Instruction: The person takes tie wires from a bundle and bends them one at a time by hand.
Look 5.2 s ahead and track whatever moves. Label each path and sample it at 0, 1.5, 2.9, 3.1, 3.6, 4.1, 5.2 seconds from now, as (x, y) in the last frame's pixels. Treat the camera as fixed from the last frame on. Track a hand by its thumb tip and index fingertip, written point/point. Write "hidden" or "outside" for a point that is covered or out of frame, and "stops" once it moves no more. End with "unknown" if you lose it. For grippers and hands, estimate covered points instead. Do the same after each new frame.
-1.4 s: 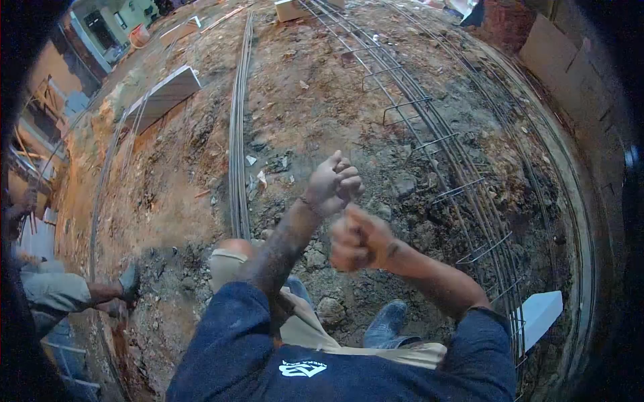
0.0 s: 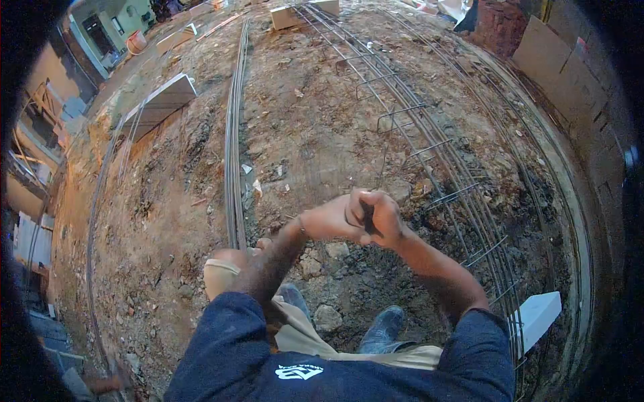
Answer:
thin dark tie wire: (359, 204) (369, 189) hidden hidden hidden hidden hidden
thin dark tie wire: hidden hidden hidden (305, 207) (323, 204) (338, 201) (358, 190)
left hand: (364, 244)/(384, 209) (372, 215)/(371, 210) (298, 174)/(288, 166) (296, 170)/(284, 164) (326, 172)/(332, 185) (317, 125)/(331, 126) (299, 118)/(314, 122)
right hand: (363, 194)/(361, 216) (368, 199)/(369, 193) (310, 245)/(318, 243) (311, 231)/(318, 233) (326, 216)/(328, 216) (359, 220)/(345, 239) (441, 192)/(444, 243)

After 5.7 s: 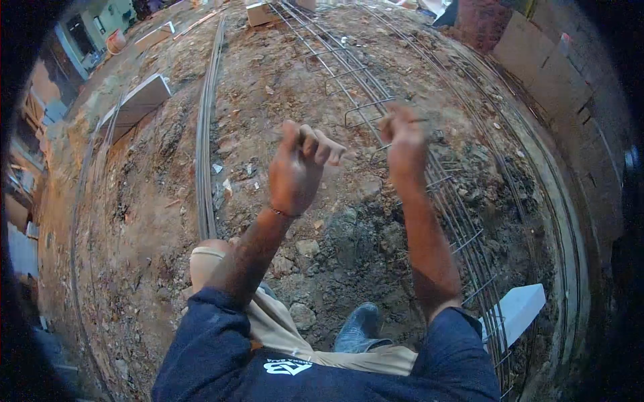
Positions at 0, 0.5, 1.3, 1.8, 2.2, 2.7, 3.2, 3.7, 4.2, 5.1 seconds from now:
thin dark tie wire: (367, 141) (312, 195) (304, 205) (347, 167) (318, 188) (312, 191) (327, 183) (327, 182) (323, 181) (334, 232)
left hand: (285, 122)/(307, 153) (282, 137)/(281, 152) (294, 150)/(291, 163) (318, 164)/(333, 174) (320, 171)/(328, 174) (327, 222)/(333, 199) (333, 199)/(334, 192) (329, 196)/(323, 195) (327, 206)/(325, 203) (280, 177)/(274, 182)
right hand: (396, 118)/(390, 104) (350, 172)/(335, 220) (318, 192)/(311, 236) (357, 133)/(361, 141) (313, 201)/(310, 222) (314, 187)/(312, 206) (323, 189)/(324, 195) (324, 189)/(332, 190) (318, 194)/(319, 196) (332, 228)/(335, 231)

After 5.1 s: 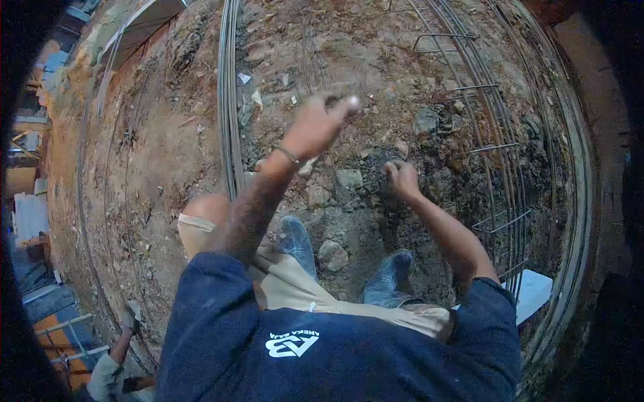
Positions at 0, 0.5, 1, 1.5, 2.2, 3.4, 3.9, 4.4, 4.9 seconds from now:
thin dark tie wire: hidden hidden (310, 113) (361, 137) (440, 140) (423, 158) (439, 134) (478, 168) (395, 140)
left hand: (355, 101)/(337, 104) (293, 65)/(290, 73) (291, 60)/(282, 70) (346, 36)/(364, 40) (363, 5)/(376, 13) (382, 55)/(387, 78) (421, 97)/(422, 123) (397, 101)/(410, 130) (438, 116)/(427, 118)
right hand: (387, 165)/(389, 168) (337, 177)/(350, 171) (315, 136)/(309, 138) (381, 168)/(363, 182) (493, 223)/(497, 298) (478, 182)/(466, 234) (444, 133)/(451, 122) (543, 165)/(535, 163) (387, 166)/(379, 150)

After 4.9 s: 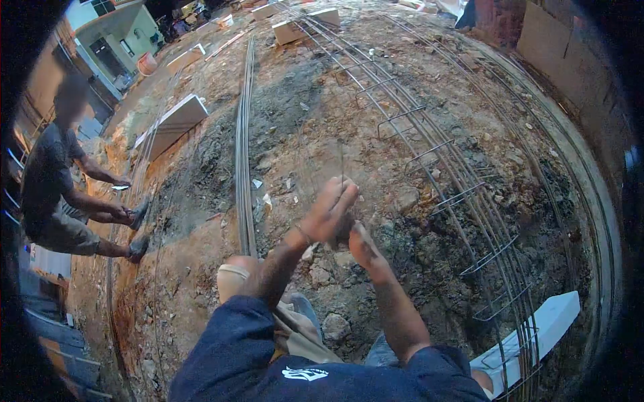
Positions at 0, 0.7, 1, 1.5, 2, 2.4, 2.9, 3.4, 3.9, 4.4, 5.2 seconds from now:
thin dark tie wire: (344, 211) (346, 222) (344, 220) (350, 206) (348, 212) (335, 209) (325, 227) (384, 255) hidden hidden hidden
thin dark tie wire: hidden hidden hidden hidden hidden hidden hidden hidden hidden (316, 233) (295, 214)
left hand: (349, 184)/(351, 188) (349, 249)/(359, 230) (351, 242)/(359, 227) (355, 229)/(349, 203) (348, 221)/(348, 218) (347, 225)/(343, 224) (332, 246)/(331, 240) (321, 215)/(307, 198) (297, 201)/(285, 193) (301, 204)/(287, 196) (276, 157)/(289, 159)
right hand: (352, 235)/(346, 225) (342, 225)/(337, 229) (338, 219)/(332, 224) (342, 214)/(337, 216) (339, 215)/(349, 208) (334, 215)/(339, 212) (317, 232)/(324, 234) (370, 254)/(387, 250) (328, 259)/(337, 258) (320, 246)/(315, 245) (313, 218)/(293, 239)

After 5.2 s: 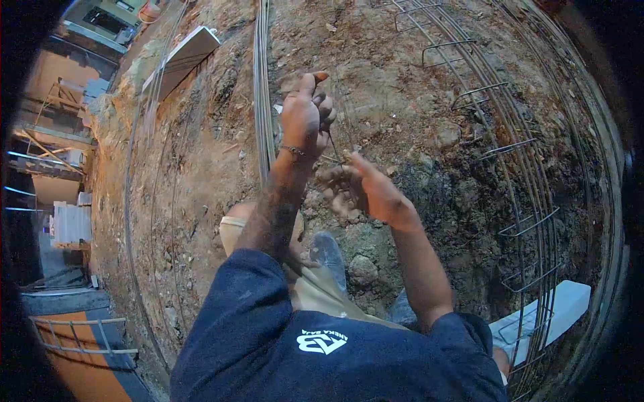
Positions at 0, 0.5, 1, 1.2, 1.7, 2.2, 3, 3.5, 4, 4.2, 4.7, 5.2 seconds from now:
thin dark tie wire: (333, 146) (323, 150) (364, 113) (317, 152) (384, 116) (411, 138) (368, 146) (378, 162) (385, 148) (392, 152) (358, 156) (406, 194)
left hand: (307, 72)/(325, 76) (258, 61)/(276, 66) (293, 74)/(317, 105) (288, 71)/(293, 99) (315, 94)/(335, 123) (351, 115)/(364, 127) (386, 143)/(391, 131) (379, 185)/(393, 164) (389, 167)/(393, 153) (389, 171)/(394, 161) (366, 184)/(362, 175) (363, 171)/(347, 147)
right hand: (355, 151)/(329, 178) (477, 195)/(471, 254) (397, 90)/(384, 93) (331, 162)/(317, 193) (403, 99)/(409, 103) (474, 116)/(458, 116) (355, 169)/(350, 181) (369, 159)/(359, 167) (392, 158)/(388, 156) (383, 152)/(389, 146) (354, 161)/(358, 166) (393, 187)/(401, 189)

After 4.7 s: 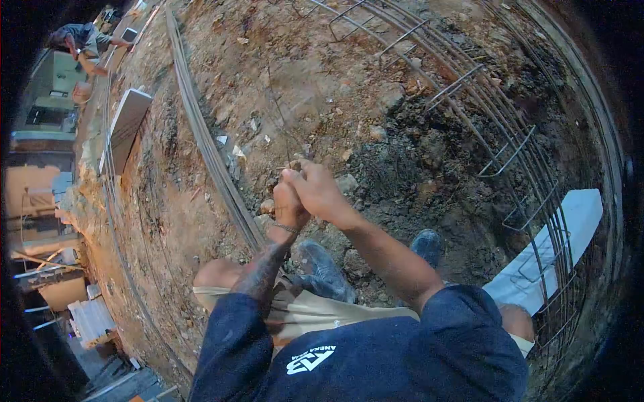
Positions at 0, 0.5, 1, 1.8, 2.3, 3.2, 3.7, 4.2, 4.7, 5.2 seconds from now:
thin dark tie wire: (294, 163) (368, 174) hidden hidden hidden hidden hidden hidden hidden hidden
thin dark tie wire: hidden hidden hidden (281, 162) (271, 180) (275, 141) (258, 185) (289, 119) (300, 146) (279, 186)
left hand: (314, 186)/(308, 178) (303, 176)/(282, 157) (269, 170)/(250, 153) (274, 144)/(271, 154) (237, 118)/(258, 111) (197, 137)/(226, 152) (219, 125)/(232, 145) (217, 142)/(244, 156) (256, 134)/(266, 144) (265, 128)/(265, 148)
right hand: (288, 172)/(297, 173) (351, 173)/(361, 171) (322, 189)/(324, 180) (287, 171)/(287, 172) (282, 173)/(265, 204) (406, 77)/(383, 51) (266, 170)/(253, 219) (305, 98)/(313, 98) (384, 100)/(337, 103) (287, 190)/(277, 211)

